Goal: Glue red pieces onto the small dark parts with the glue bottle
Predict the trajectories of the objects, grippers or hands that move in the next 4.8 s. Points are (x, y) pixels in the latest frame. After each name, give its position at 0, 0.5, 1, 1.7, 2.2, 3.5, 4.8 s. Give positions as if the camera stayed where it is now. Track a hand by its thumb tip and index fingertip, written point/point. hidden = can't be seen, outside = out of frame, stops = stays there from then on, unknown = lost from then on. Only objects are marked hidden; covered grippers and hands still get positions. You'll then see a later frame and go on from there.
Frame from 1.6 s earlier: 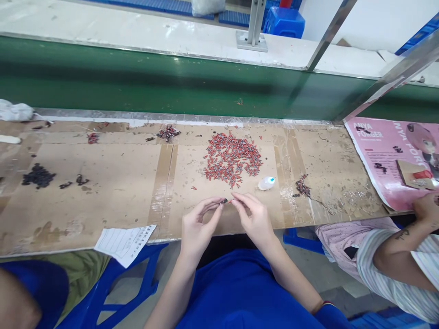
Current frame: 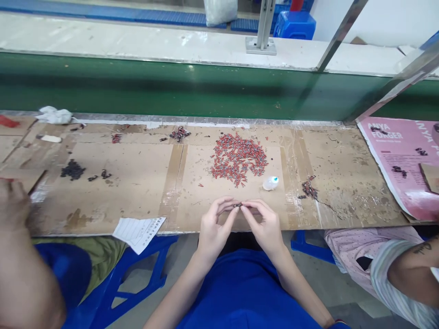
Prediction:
small glue bottle with teal tip: (271, 183) (271, 183) (271, 183) (280, 190) (272, 197) (260, 200) (272, 188)
small dark part: (238, 205) (297, 194) hidden hidden hidden hidden hidden
tiny red piece: (241, 205) (299, 193) hidden hidden hidden hidden hidden
small dark part: (106, 174) (103, 173) (143, 184) (200, 196) (234, 204) (235, 202) (231, 202)
left hand: (239, 209)/(234, 200) (128, 167)/(114, 171) (169, 178)/(167, 184) (237, 201)/(243, 202) (233, 205)/(232, 202) (230, 203)/(233, 204) (227, 206)/(232, 202)
right hand: (244, 208)/(239, 207) (299, 193)/(299, 193) (270, 194)/(278, 179) (275, 197)/(277, 189) (273, 195)/(268, 197) (256, 198)/(255, 201) (264, 189)/(280, 187)

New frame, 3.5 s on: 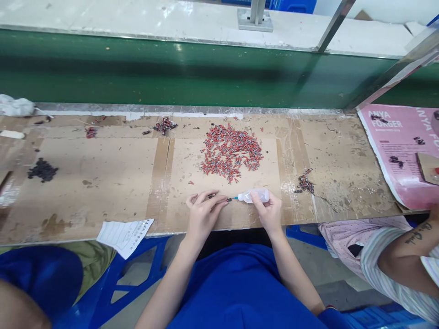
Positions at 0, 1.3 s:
small glue bottle with teal tip: (254, 196) (267, 183)
right hand: (251, 194)/(250, 196) (259, 184)/(275, 181)

